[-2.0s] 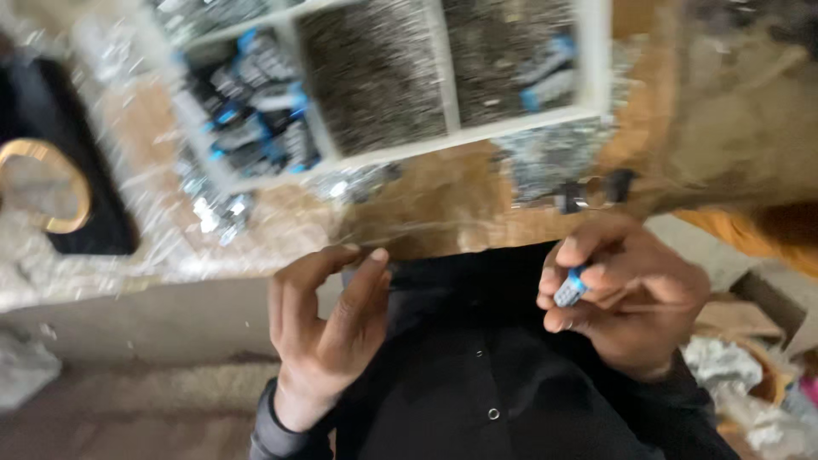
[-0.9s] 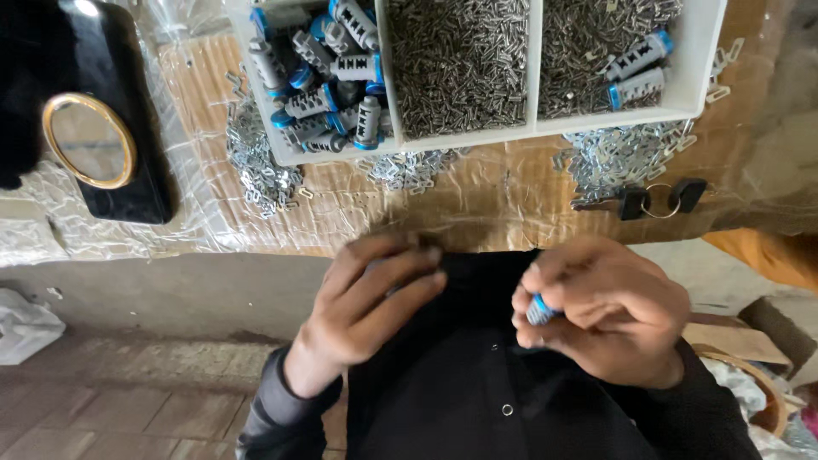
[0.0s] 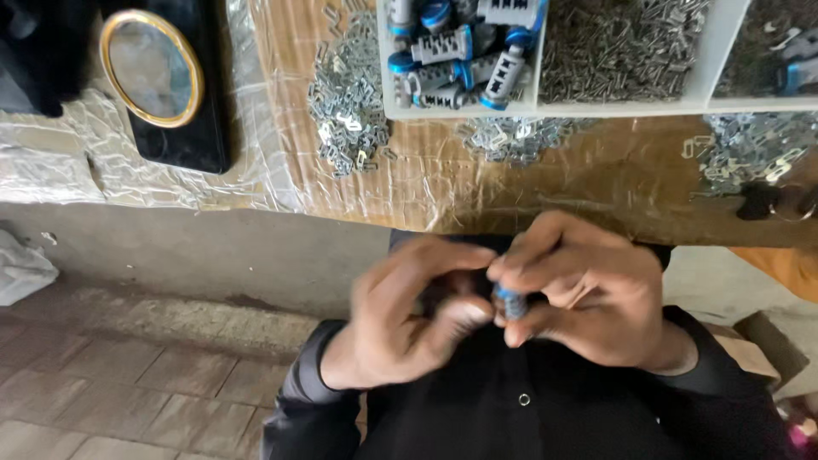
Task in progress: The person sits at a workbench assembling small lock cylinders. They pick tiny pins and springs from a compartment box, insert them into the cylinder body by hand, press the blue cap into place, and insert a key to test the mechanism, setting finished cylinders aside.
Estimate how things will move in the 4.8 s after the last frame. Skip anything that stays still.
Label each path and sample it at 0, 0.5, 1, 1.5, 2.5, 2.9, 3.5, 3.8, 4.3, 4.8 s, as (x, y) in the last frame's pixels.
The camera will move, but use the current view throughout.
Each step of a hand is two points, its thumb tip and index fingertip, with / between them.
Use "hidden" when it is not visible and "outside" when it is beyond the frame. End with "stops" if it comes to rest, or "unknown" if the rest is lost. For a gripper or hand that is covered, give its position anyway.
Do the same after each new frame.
grey lock cylinder with blue cap: (510, 302) (584, 293) (594, 287) (550, 285) (608, 308) (569, 297) (535, 296) (617, 317) (574, 286) (560, 341)
left hand: (469, 284)/(456, 248) (469, 256)/(481, 254) (595, 300)/(629, 291) (524, 288)/(525, 288) (529, 229)/(533, 170) (432, 259)/(433, 260) (521, 286)/(508, 258) (526, 231)/(529, 186) (549, 301)/(562, 302) (583, 338)/(593, 301)
right hand: (523, 333)/(517, 281) (572, 322)/(596, 267) (585, 316)/(608, 276) (543, 317)/(561, 264) (597, 333)/(614, 288) (564, 323)/(584, 272) (553, 333)/(547, 286) (612, 334)/(623, 286) (575, 312)/(581, 263) (573, 351)/(573, 308)

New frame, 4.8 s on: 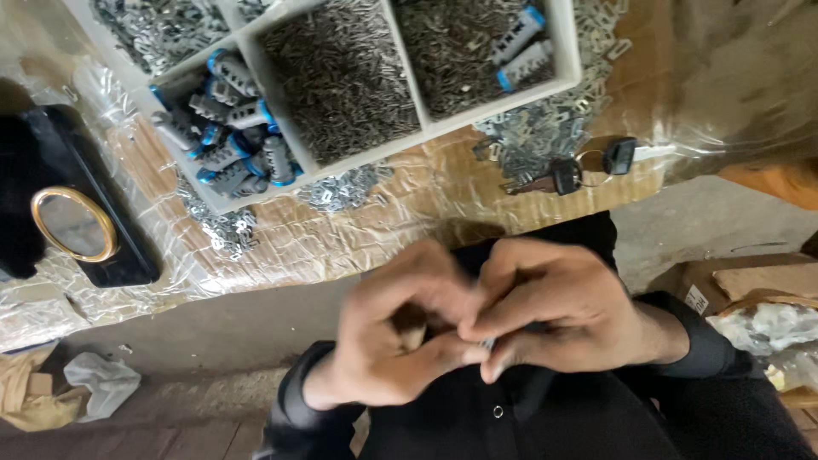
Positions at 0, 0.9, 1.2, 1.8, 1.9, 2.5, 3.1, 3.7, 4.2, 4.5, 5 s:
grey lock cylinder with blue cap: (484, 342) (449, 297) (428, 304) (433, 306) (462, 301) (441, 287) (501, 291) (657, 241) (432, 307) (457, 289) (514, 297)
pair of black-headed keys on a ring: (592, 167) (592, 167) (592, 167) (592, 167) (592, 167) (592, 167) (592, 167) (597, 166) (377, 317) (362, 318) (415, 311)
left hand: (493, 336)/(485, 301) (446, 321)/(432, 310) (419, 322)/(400, 320) (363, 280)/(327, 253) (355, 259)/(303, 230) (423, 319)/(420, 316) (488, 309)/(481, 311) (541, 223)/(559, 191) (408, 319)/(387, 302) (418, 325)/(394, 307) (448, 317)/(413, 304)
right hand: (502, 348)/(487, 309) (464, 317)/(446, 271) (447, 323)/(428, 278) (452, 330)/(430, 282) (473, 328)/(453, 277) (447, 308)/(438, 262) (504, 331)/(500, 262) (650, 250)/(642, 216) (451, 307)/(443, 280) (473, 295)/(461, 273) (535, 295)/(530, 280)

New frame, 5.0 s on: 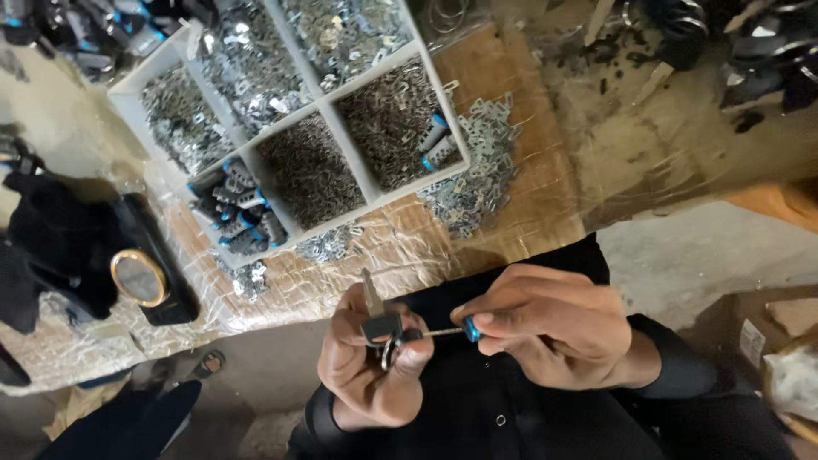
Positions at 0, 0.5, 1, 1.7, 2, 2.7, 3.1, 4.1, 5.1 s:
grey lock cylinder with blue cap: (474, 328) (457, 380) hidden hidden hidden hidden hidden hidden hidden
pair of black-headed keys on a ring: (390, 341) (432, 426) hidden hidden hidden hidden hidden hidden hidden
grey lock cylinder with blue cap: (432, 133) (432, 133) (440, 129) (450, 125) (379, 144) (328, 167) (336, 169) (341, 143) (327, 171)
left hand: (428, 348)/(397, 336) (432, 422)/(431, 402) (317, 150)/(313, 141) (347, 149)/(330, 142) (351, 154)/(331, 147) (345, 188)/(320, 175) (335, 201)/(318, 193) (348, 191)/(330, 185) (336, 197)/(312, 190)
right hand: (493, 327)/(486, 313) (473, 384)/(468, 360) (537, 106)/(529, 88) (492, 119)/(473, 88) (407, 141)/(389, 116) (385, 183)/(368, 137) (398, 180)/(382, 152) (389, 163)/(372, 116) (387, 187)/(370, 155)

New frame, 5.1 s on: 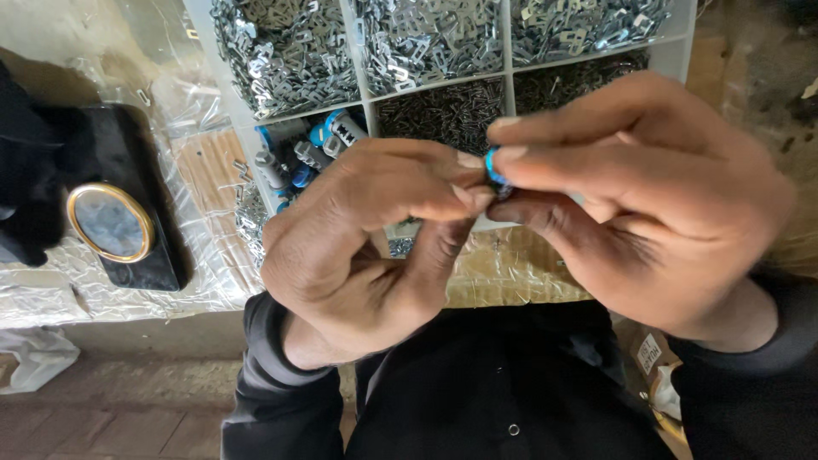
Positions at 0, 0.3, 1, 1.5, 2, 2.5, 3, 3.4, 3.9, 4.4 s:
grey lock cylinder with blue cap: (498, 172) (498, 169) (487, 160) (492, 183) (519, 145) (510, 159) (522, 149) (508, 154) (520, 147) (518, 159)
left hand: (473, 201)/(454, 187) (463, 195)/(448, 189) (458, 199)/(424, 174) (467, 185)/(441, 176) (477, 174)/(471, 154) (467, 157)/(455, 135) (485, 186)/(471, 169) (497, 160)/(474, 136) (470, 147)/(454, 141) (488, 185)/(476, 165)
right hand: (511, 193)/(516, 154) (513, 201)/(514, 155) (507, 186)/(500, 157) (482, 187)/(491, 144) (521, 156)/(545, 103) (519, 172)/(540, 121) (518, 167)/(542, 116) (518, 160)/(525, 122) (513, 166)/(548, 112) (513, 188)/(543, 131)

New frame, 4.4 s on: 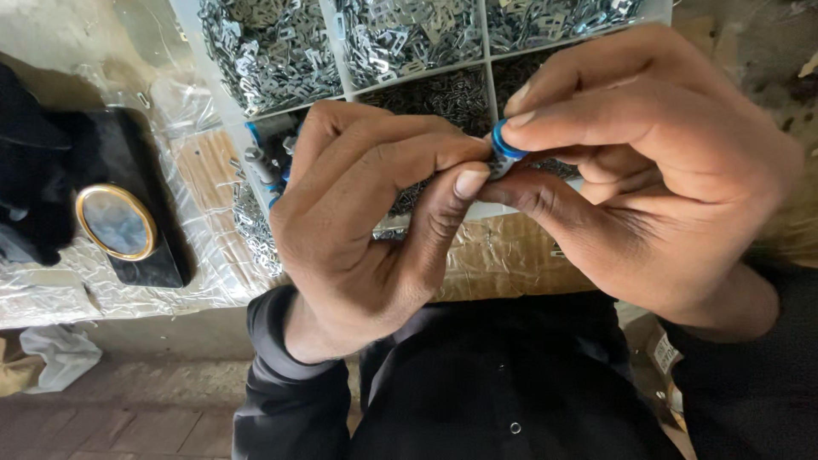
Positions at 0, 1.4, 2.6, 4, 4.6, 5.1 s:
grey lock cylinder with blue cap: (506, 149) (504, 145) (586, 274) (815, 305) (619, 336) (513, 347)
pair of black-headed keys on a ring: hidden hidden hidden (689, 245) (639, 251) (639, 251)
left hand: (475, 176)/(462, 155) (467, 168)/(456, 152) outside (589, 274)/(617, 259) (443, 303)/(457, 288) (449, 302)/(440, 286)
right hand: (503, 179)/(529, 120) (509, 168)/(533, 113) (572, 292)/(600, 262) (745, 313)/outside (601, 357)/(639, 315) (508, 364)/(515, 327)

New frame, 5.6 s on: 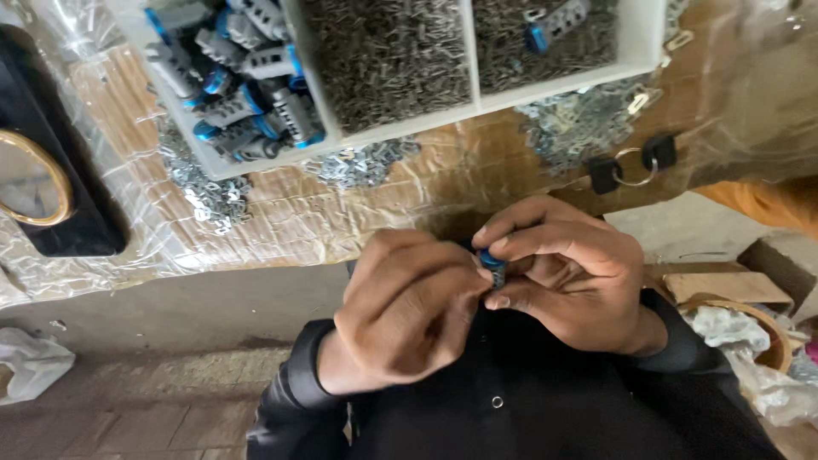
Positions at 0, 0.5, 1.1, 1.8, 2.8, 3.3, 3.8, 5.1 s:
grey lock cylinder with blue cap: (492, 268) (460, 300) (506, 280) (488, 283) (470, 277) (581, 278) (532, 294) (553, 305)
left hand: (466, 280)/(471, 273) (443, 315)/(443, 305) (449, 242)/(419, 200) (482, 270)/(487, 269) (455, 294)/(462, 282) (497, 220)/(483, 157) (467, 248)/(478, 228) (449, 260)/(465, 248)
right hand: (498, 295)/(499, 246) (468, 320)/(457, 280) (506, 305)/(501, 257) (490, 305)/(494, 260) (475, 315)/(475, 274) (568, 302)/(583, 259) (536, 320)/(542, 279) (552, 329)/(558, 281)

